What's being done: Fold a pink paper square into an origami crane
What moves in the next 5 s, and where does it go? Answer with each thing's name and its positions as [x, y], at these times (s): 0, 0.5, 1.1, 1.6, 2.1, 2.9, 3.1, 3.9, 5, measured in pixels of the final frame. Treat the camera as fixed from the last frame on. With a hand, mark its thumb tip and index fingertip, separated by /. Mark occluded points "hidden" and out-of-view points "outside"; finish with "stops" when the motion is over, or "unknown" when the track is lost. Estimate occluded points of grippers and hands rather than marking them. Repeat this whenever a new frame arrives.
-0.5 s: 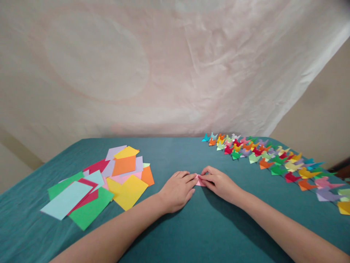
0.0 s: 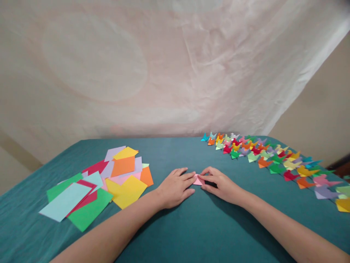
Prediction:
left hand: [194, 191]/[198, 180] [194, 193]/[197, 187] [194, 192]/[197, 188] [193, 190]/[198, 187] [199, 200]/[199, 187] stops
right hand: [203, 187]/[196, 180] [205, 186]/[200, 185] [205, 184]/[200, 186] [204, 178]/[204, 182] [203, 177]/[204, 182] [203, 178]/[203, 181] [203, 177]/[202, 178] [209, 185]/[200, 183] [209, 185]/[200, 182]

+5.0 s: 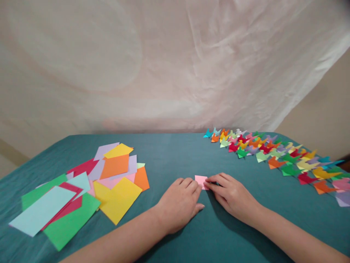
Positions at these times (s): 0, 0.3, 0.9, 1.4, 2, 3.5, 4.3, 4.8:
left hand: [205, 209]/[202, 190] [205, 208]/[202, 191] [205, 210]/[204, 190] [204, 211]/[204, 191] [204, 211]/[203, 190] [191, 191]/[201, 186] [202, 207]/[205, 190] [203, 205]/[206, 188]
right hand: [214, 189]/[204, 186] [214, 189]/[203, 186] [214, 190]/[203, 187] [214, 190]/[204, 187] [213, 189]/[206, 189] [213, 190]/[205, 186] [213, 190]/[205, 186] [219, 195]/[204, 187]

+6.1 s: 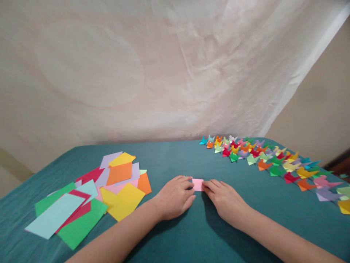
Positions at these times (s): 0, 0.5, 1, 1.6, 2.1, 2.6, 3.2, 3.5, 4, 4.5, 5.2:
small folded pink origami paper: [198, 185] [198, 185] [199, 190] [200, 193] [200, 192] stops
left hand: [195, 197]/[196, 195] [191, 187]/[198, 179] [193, 192]/[198, 190] [199, 197]/[200, 198] [198, 197]/[202, 198] [199, 196]/[202, 196] [198, 191]/[200, 194] [198, 191]/[200, 194] [196, 191]/[198, 194] [198, 200]/[202, 197] [210, 228]/[202, 196]
right hand: [213, 193]/[204, 190] [211, 194]/[202, 189] [210, 193]/[201, 189] [205, 193]/[196, 189] [202, 192]/[196, 188] [206, 195]/[202, 195] [207, 195]/[201, 198] [213, 196]/[200, 199] [222, 204]/[200, 196] [214, 206]/[199, 200] [217, 204]/[201, 199]

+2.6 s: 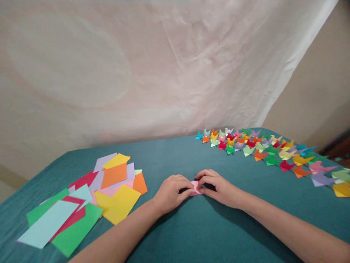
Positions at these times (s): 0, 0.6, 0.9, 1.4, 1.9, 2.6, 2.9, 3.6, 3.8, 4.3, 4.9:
left hand: [195, 192]/[198, 192] [193, 188]/[196, 190] [193, 188]/[196, 190] [192, 188]/[194, 190] [194, 197]/[198, 193] [207, 223]/[198, 192] [208, 222]/[199, 192] [196, 193]/[198, 194] [196, 193]/[198, 193] [196, 191]/[197, 193] [195, 190]/[196, 193]
right hand: [202, 190]/[198, 191] [203, 190]/[197, 194] [209, 192]/[195, 196] [218, 198]/[195, 193] [211, 201]/[195, 196] [213, 200]/[196, 196] [215, 200]/[197, 196] [205, 190]/[198, 188] [201, 190]/[197, 188] [199, 191]/[197, 188] [202, 191]/[198, 189]

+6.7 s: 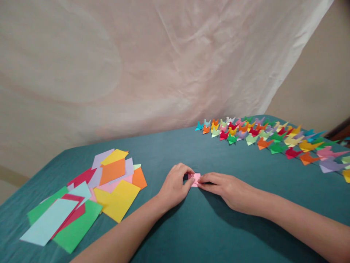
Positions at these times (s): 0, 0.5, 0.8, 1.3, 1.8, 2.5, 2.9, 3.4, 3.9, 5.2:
left hand: [193, 178]/[194, 177] [191, 178]/[194, 177] [190, 178]/[195, 177] [189, 180]/[195, 181] [191, 192]/[197, 184] [188, 188]/[191, 182] [188, 188]/[191, 182] [187, 186]/[190, 181] [191, 189]/[196, 181] [187, 187]/[192, 180]

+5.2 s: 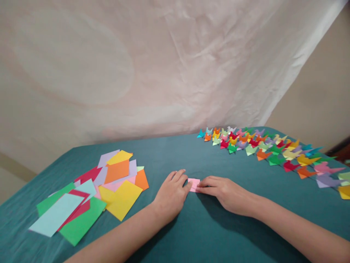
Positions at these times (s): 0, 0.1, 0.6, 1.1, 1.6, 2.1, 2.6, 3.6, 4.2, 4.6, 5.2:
left hand: [187, 191]/[192, 185] [187, 191]/[192, 185] [188, 191]/[192, 184] [187, 191]/[192, 185] [189, 193]/[194, 187] [186, 185]/[191, 180] [191, 189]/[192, 182] [192, 189]/[192, 176] [191, 187]/[193, 181] [187, 185]/[189, 187] [192, 191]/[190, 190]
right hand: [208, 194]/[196, 195] [207, 194]/[194, 192] [206, 194]/[194, 192] [208, 197]/[196, 196] [208, 197]/[196, 196] [208, 196]/[196, 196] [210, 194]/[196, 195] [202, 191]/[201, 188] [202, 187]/[202, 192] [198, 186]/[200, 190] [199, 185]/[197, 188]

